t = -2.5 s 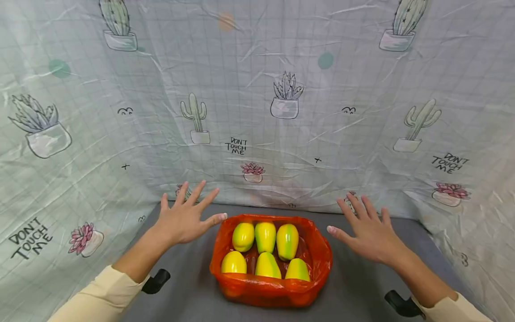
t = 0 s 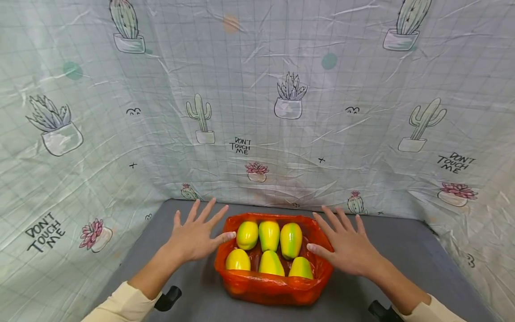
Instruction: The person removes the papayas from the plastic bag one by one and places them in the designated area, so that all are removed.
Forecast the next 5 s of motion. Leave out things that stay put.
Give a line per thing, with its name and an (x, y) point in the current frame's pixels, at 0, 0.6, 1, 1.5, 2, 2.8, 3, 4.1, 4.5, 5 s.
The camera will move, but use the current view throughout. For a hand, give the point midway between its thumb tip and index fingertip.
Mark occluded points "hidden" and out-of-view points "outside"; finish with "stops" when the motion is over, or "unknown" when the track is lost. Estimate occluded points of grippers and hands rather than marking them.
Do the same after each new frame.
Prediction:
right hand: (309, 230) (301, 233) (299, 238) (299, 244) (300, 249) (303, 254) (303, 254) (300, 254) (299, 257) (298, 258)

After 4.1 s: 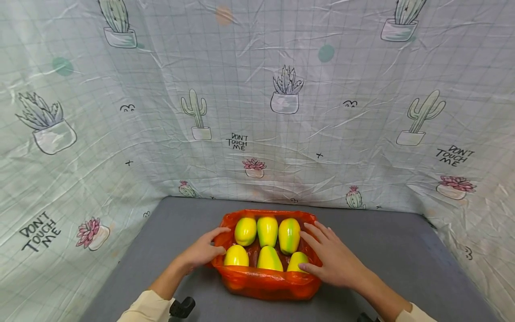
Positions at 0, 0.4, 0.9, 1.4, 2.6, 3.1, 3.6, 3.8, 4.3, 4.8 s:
right hand: (298, 250) (297, 253) (296, 254) (294, 256) (290, 263) (288, 264) (288, 269) (287, 269) (288, 265) (290, 263)

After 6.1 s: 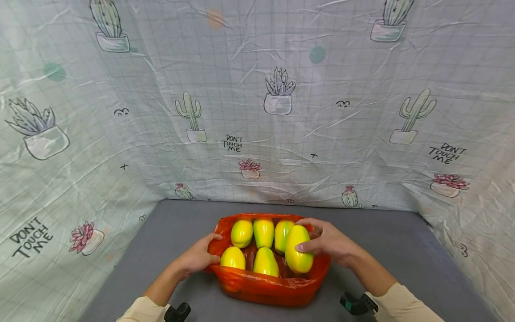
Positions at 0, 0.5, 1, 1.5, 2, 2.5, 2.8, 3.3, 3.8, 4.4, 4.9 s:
yellow-green papaya: (299, 250) (307, 242) (320, 237) (329, 235) (336, 233) (344, 233) (349, 232) (357, 230) (364, 230) (371, 231) (374, 231)
right hand: (294, 235) (303, 228) (316, 225) (325, 221) (330, 220) (338, 220) (343, 219) (351, 218) (358, 218) (366, 219) (368, 219)

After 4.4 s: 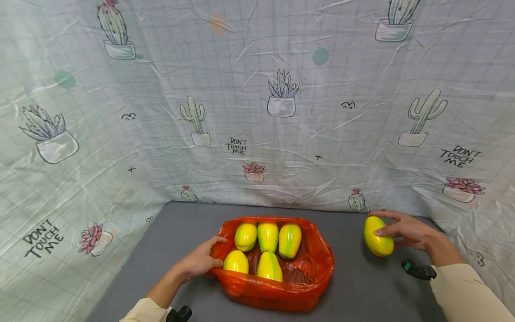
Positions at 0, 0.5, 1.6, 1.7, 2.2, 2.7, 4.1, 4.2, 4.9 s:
yellow-green papaya: (378, 236) (382, 236) (390, 237) (391, 237) (393, 238) (397, 239) (402, 239) stops
right hand: (373, 223) (375, 224) (384, 224) (384, 224) (387, 225) (389, 226) (391, 225) stops

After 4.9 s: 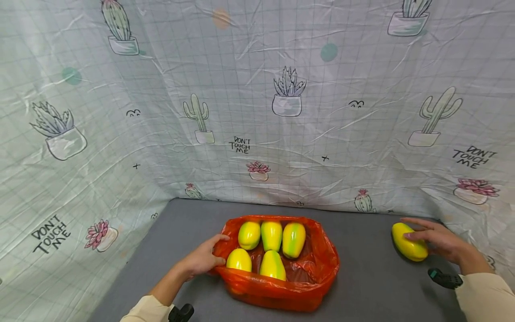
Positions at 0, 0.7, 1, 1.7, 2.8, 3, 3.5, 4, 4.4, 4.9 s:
right hand: (401, 225) (408, 224) (406, 222) (389, 215) (354, 226) (349, 229) (336, 236) (320, 243) (306, 249) (287, 256)

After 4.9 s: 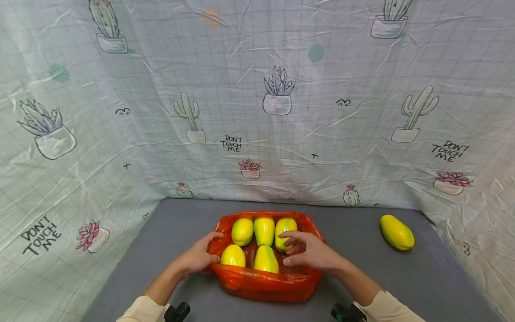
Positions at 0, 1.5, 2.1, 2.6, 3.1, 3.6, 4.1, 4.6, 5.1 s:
yellow-green papaya: (266, 261) (265, 263) (266, 264) (271, 260) (277, 252) (286, 244) (297, 237) (307, 231) (317, 228)
right hand: (280, 249) (262, 257) (262, 261) (266, 252) (275, 243) (282, 234) (294, 226) (305, 221) (315, 217)

